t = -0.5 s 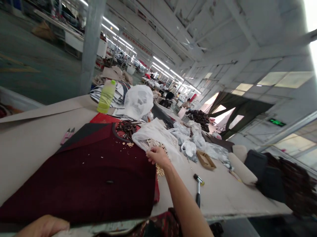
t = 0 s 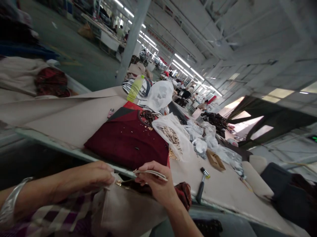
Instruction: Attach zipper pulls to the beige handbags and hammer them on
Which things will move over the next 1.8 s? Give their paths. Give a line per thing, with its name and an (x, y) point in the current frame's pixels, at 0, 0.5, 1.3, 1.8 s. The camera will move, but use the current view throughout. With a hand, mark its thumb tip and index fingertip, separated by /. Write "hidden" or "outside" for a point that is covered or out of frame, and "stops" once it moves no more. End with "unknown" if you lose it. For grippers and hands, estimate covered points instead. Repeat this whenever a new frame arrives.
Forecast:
beige handbag with patterned strap: (128, 209) (119, 222) (118, 222) (113, 203)
beige zipper pull strip: (153, 174) (143, 195) (140, 201) (150, 215)
right hand: (138, 174)/(138, 172) (130, 190)/(123, 192) (126, 196)/(119, 202) (141, 210)/(140, 205)

